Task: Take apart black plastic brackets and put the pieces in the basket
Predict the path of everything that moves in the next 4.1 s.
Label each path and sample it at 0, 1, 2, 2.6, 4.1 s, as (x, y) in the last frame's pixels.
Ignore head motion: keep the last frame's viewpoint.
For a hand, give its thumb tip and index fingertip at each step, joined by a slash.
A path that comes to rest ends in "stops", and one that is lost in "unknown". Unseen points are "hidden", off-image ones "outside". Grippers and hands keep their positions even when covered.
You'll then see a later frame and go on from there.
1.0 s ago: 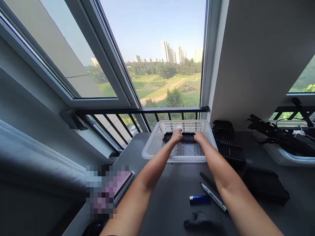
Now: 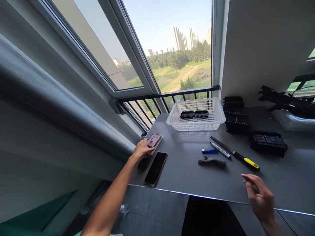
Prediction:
black plastic bracket: (268, 140) (268, 140) (268, 140) (268, 140) (275, 138)
right hand: (246, 181)/(242, 176) (244, 181)/(241, 176) (244, 181)/(240, 176) (244, 181)/(239, 176) (282, 150)/(276, 143)

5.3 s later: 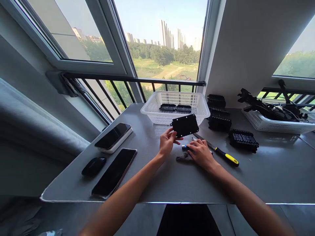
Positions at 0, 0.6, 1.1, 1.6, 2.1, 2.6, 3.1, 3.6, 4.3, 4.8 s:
black plastic bracket: (185, 125) (187, 127) (189, 129) (189, 129) (197, 135) (199, 136) (202, 139) (204, 141) (200, 137) (197, 135)
blue lighter: (187, 147) (193, 143) (204, 138) (202, 144) (194, 148) (191, 150) (194, 152) (196, 152) (201, 147) (209, 142)
left hand: (177, 131)/(177, 128) (179, 132)/(178, 129) (181, 133)/(179, 129) (181, 133)/(179, 129) (188, 140)/(187, 135) (189, 142)/(190, 137) (192, 145)/(194, 143) (192, 146)/(196, 144) (190, 143)/(192, 139) (187, 140)/(188, 136)
right hand: (188, 151)/(185, 147) (193, 145)/(190, 142) (203, 137)/(201, 136) (199, 140)/(199, 142) (192, 145)/(189, 150) (194, 145)/(187, 152) (194, 145)/(194, 154) (197, 146)/(197, 153) (203, 141)/(203, 147) (212, 136)/(212, 142)

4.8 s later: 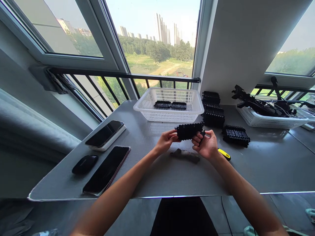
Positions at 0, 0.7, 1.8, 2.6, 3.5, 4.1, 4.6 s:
blue lighter: (201, 138) (192, 145) (200, 136) (200, 136) (188, 145) (190, 147) (192, 145)
right hand: (205, 132)/(204, 138) (193, 138)/(193, 145) (190, 136)/(196, 137) (194, 136)/(198, 136) (190, 136)/(187, 145) (191, 141)/(190, 146) (194, 139)/(193, 143)

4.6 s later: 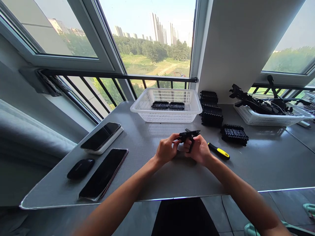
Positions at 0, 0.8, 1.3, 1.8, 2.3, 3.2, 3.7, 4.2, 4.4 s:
black plastic bracket: (188, 135) (186, 133) (177, 126) (183, 131) (184, 128) (181, 127) (190, 133) (194, 137) (192, 136)
blue lighter: (191, 145) (188, 144) (195, 138) (205, 135) (206, 134) (202, 134) (185, 150) (188, 150) (190, 147)
left hand: (179, 141)/(181, 136) (179, 139)/(179, 135) (175, 134)/(165, 128) (175, 131)/(176, 130) (176, 133)/(176, 130) (174, 131)/(172, 128) (181, 137)/(178, 137) (183, 140)/(182, 140) (182, 139)/(181, 139)
right hand: (193, 139)/(192, 143) (190, 138)/(188, 144) (185, 140)/(192, 140) (194, 133)/(202, 135) (194, 134)/(203, 134) (196, 133)/(198, 135) (185, 144)/(184, 150) (188, 144)/(187, 148) (190, 141)/(189, 146)

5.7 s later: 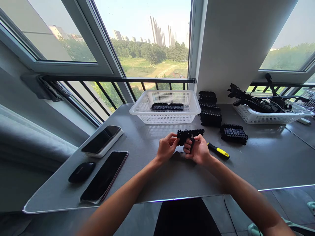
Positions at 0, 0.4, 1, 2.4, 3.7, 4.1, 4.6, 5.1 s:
black plastic bracket: (190, 136) (192, 137) (179, 130) (180, 132) (187, 134) (185, 133) (178, 131) (177, 130)
blue lighter: (192, 145) (186, 150) (194, 138) (191, 138) (192, 141) (187, 146) (198, 136) (195, 140)
left hand: (181, 139)/(179, 139) (182, 141)/(181, 140) (178, 138)/(170, 131) (177, 136)/(175, 134) (180, 142)/(180, 139) (179, 140)/(178, 137) (173, 132)/(171, 129) (175, 136)/(164, 124)
right hand: (193, 138)/(193, 143) (186, 143)/(185, 149) (184, 139)/(191, 140) (188, 137)/(188, 142) (194, 138)/(192, 142) (187, 140)/(186, 146) (189, 135)/(192, 134) (193, 130)/(192, 135)

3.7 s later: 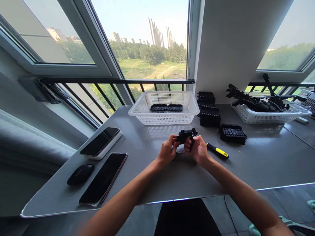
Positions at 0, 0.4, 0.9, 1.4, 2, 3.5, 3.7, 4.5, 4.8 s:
black plastic bracket: (187, 135) (184, 134) (178, 132) (177, 131) (180, 139) (185, 130) (182, 127) (191, 133) (191, 134)
blue lighter: (191, 142) (187, 146) (197, 136) (194, 140) (194, 136) (202, 133) (197, 134) (187, 150) (187, 151)
left hand: (179, 143)/(180, 139) (179, 141)/(177, 138) (172, 133)/(170, 130) (174, 137)/(163, 125) (178, 141)/(166, 130) (179, 138)/(174, 132) (177, 137)/(172, 131) (181, 142)/(179, 134) (181, 143)/(180, 135)
right hand: (193, 138)/(191, 143) (186, 141)/(185, 147) (188, 136)/(191, 134) (191, 131)/(191, 136) (188, 137)/(191, 138) (196, 133)/(199, 133) (193, 133)/(193, 136) (186, 142)/(187, 149) (185, 143)/(187, 149)

